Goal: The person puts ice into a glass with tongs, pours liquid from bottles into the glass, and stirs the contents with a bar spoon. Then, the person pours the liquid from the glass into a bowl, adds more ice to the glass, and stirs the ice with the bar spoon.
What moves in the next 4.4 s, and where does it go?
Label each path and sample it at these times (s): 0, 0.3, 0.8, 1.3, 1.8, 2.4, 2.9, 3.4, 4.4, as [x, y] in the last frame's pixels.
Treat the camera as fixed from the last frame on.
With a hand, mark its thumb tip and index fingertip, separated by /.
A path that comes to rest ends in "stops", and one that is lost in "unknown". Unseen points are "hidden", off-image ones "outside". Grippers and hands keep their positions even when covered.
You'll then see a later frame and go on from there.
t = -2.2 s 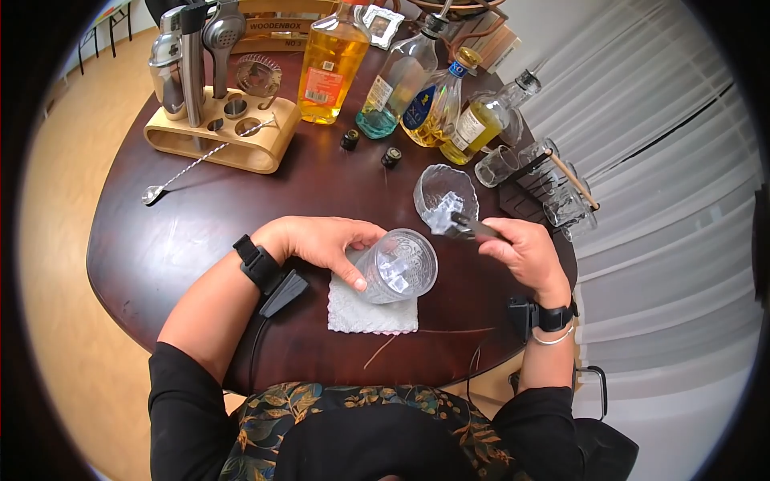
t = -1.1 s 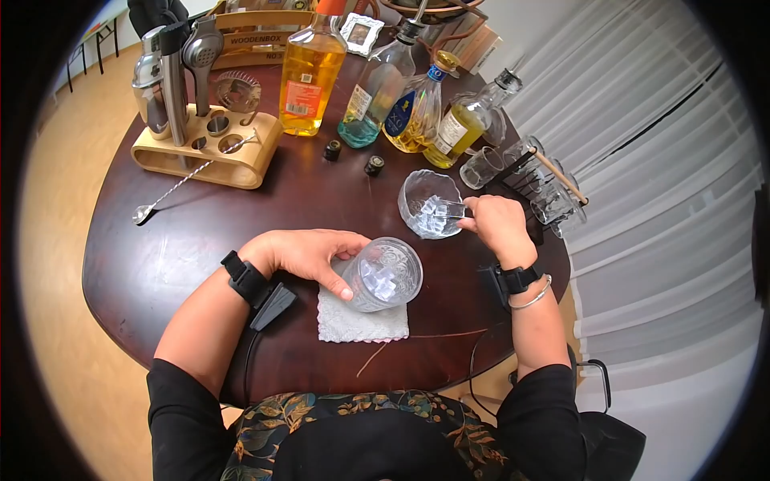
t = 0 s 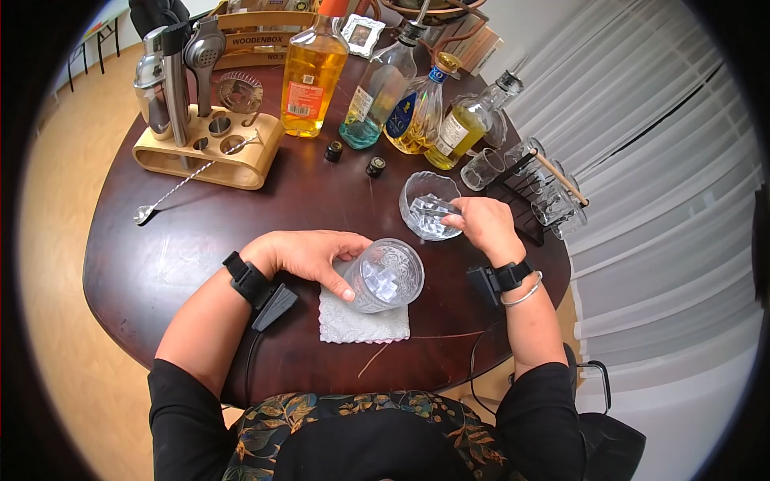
metal ice tongs: [442, 210] [447, 204] [456, 200] [460, 201] [459, 214] [470, 233] [453, 220] [444, 219] [456, 212]
right hand: [445, 223]/[455, 211] [452, 218]/[455, 225] [460, 215]/[470, 210] [463, 214]/[473, 212] [469, 232]/[469, 221] [475, 257]/[481, 227] [460, 235]/[470, 220] [451, 231]/[462, 217] [466, 225]/[475, 218]

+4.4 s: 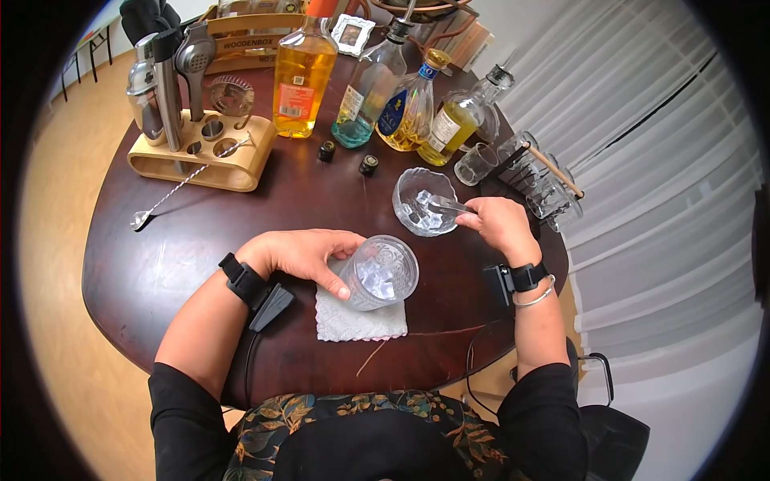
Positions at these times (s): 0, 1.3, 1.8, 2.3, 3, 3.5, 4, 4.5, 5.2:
metal ice tongs: [450, 207] [461, 218] [436, 196] [444, 205] stops
black corkscrew bottle opener: hidden hidden hidden hidden hidden [193, 145] [192, 142] [247, 123] [277, 191]
left hand: [349, 303]/[379, 260] [325, 258]/[333, 218] [196, 199]/[195, 179] [228, 206]/[225, 187] [315, 214]/[316, 200] [287, 227]/[290, 209] [287, 230]/[290, 211] [242, 175]/[248, 153] [260, 182]/[269, 177]
right hand: [460, 220]/[469, 213] [467, 243]/[481, 223] [436, 220]/[451, 199] [435, 264]/[424, 223] [404, 206]/[396, 179] [207, 151]/[215, 126] [215, 131]/[212, 131] [272, 110]/[270, 119] [283, 207]/[295, 192]

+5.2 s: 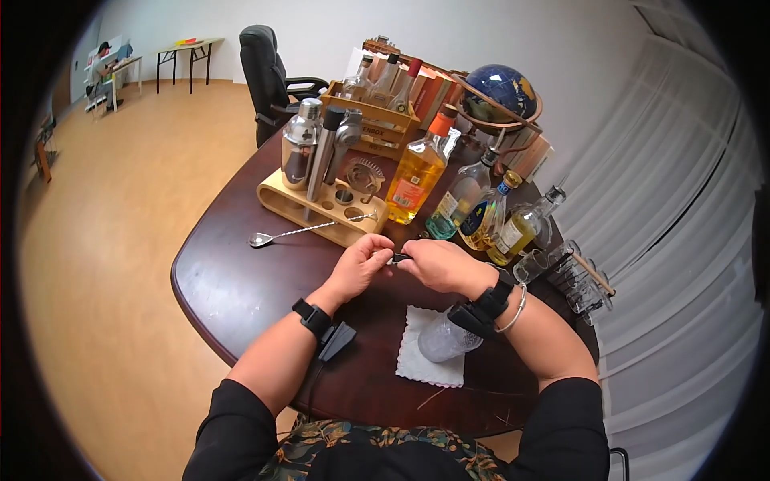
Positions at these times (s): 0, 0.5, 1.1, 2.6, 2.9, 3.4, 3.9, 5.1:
amber liquor bottle with orange neck and label: [416, 176] [416, 176] [416, 176] [416, 176] [416, 176] [416, 176] [414, 177] [546, 210]
black corkscrew bottle opener: [398, 257] [468, 109] [457, 104] [338, 197] [330, 200] stops
left hand: [388, 247]/[392, 246] [390, 281]/[392, 272] [390, 282]/[391, 272] [389, 283]/[390, 270] [389, 284]/[391, 271] [389, 283]/[392, 272] [390, 282]/[391, 271] [399, 280]/[402, 271]
right hand: [403, 268]/[410, 261] [469, 113]/[475, 117] [462, 110]/[470, 117] [351, 201]/[352, 194] [341, 198]/[341, 189] [439, 124]/[457, 129] [420, 122]/[425, 126] [584, 131]/[585, 132]

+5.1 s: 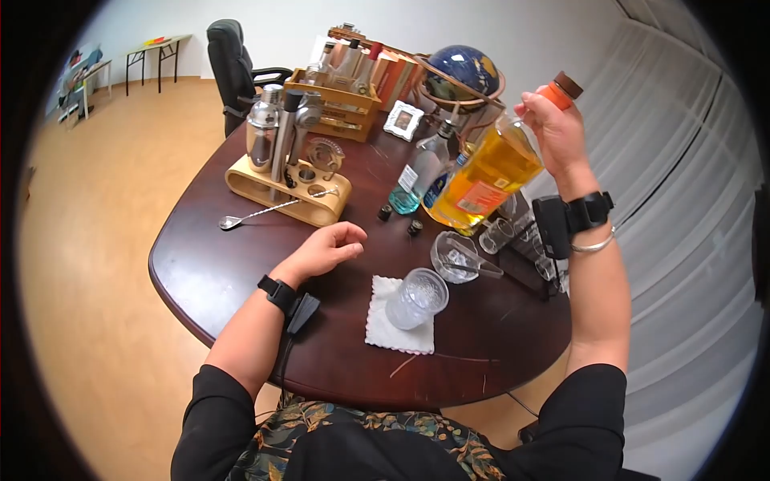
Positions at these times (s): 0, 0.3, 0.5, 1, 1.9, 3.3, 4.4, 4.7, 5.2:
amber liquor bottle with orange neck and label: [493, 168] [567, 287] [562, 337] [521, 348] [503, 344] stops
left hand: [360, 248]/[364, 240] [420, 312]/[438, 288] [457, 377]/[476, 330] [515, 382]/[524, 360] [508, 380]/[518, 368] [509, 382]/[524, 365] [510, 386]/[526, 369] stops
right hand: [528, 93]/[529, 94] [568, 204]/[568, 203] [547, 269]/[548, 265] [491, 309]/[495, 299] [470, 318]/[477, 311] [464, 318]/[468, 313] stops

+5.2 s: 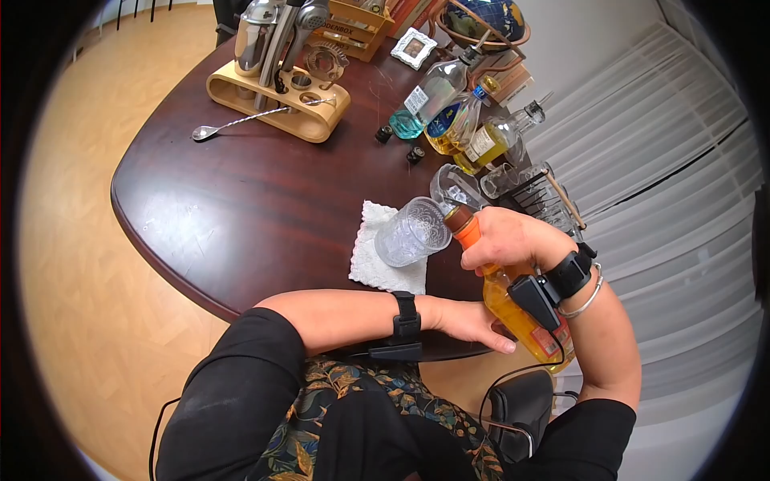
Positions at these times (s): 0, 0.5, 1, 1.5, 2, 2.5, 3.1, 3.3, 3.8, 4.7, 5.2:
amber liquor bottle with orange neck and label: [520, 303] [520, 303] [520, 304] [523, 298] [604, 225] [480, 78] [395, 65] [385, 73] stops
left hand: [515, 353]/[531, 332] [512, 354]/[528, 330] [509, 356]/[523, 332] [518, 348]/[534, 325] [437, 111]/[452, 90] [368, 174]/[366, 176] [369, 181]/[364, 183] [369, 181]/[364, 184] [368, 184]/[367, 181] [365, 192]/[367, 185] [367, 191]/[367, 185]
right hand: [469, 266]/[476, 262] [467, 266]/[474, 263] [466, 267]/[473, 264] [507, 255]/[510, 249] [648, 147]/[648, 144] [519, 8]/[524, 12] [422, 13]/[426, 17] [409, 20]/[413, 23] [398, 20]/[404, 23] [459, 100]/[480, 96] [451, 58]/[473, 62]

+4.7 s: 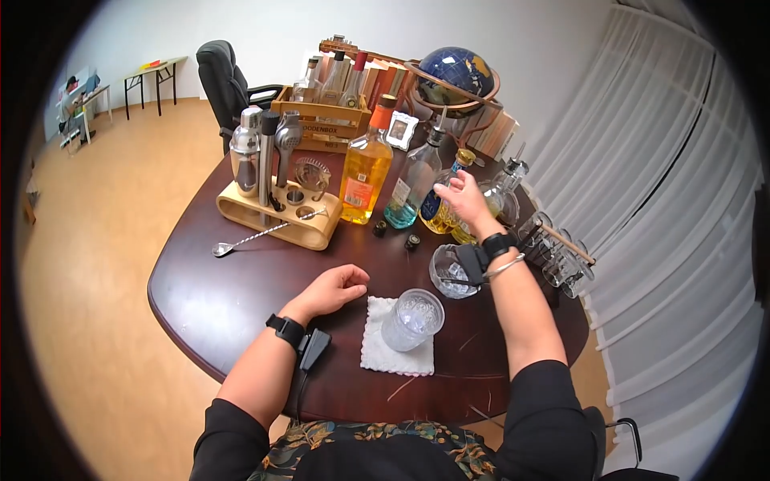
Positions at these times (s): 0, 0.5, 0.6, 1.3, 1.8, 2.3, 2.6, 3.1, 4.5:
clear teal-tinted bottle with pour spout: [415, 183] [411, 186] [411, 184] [475, 193] [528, 327] [512, 352] [519, 351] stops
right hand: [434, 186]/[456, 172] [420, 144]/[444, 138] [418, 137]/[427, 135] [506, 141]/[508, 144] [516, 293]/[520, 289] [488, 344]/[491, 335] [491, 339]/[494, 333] [492, 340]/[497, 331] [499, 336]/[504, 328]

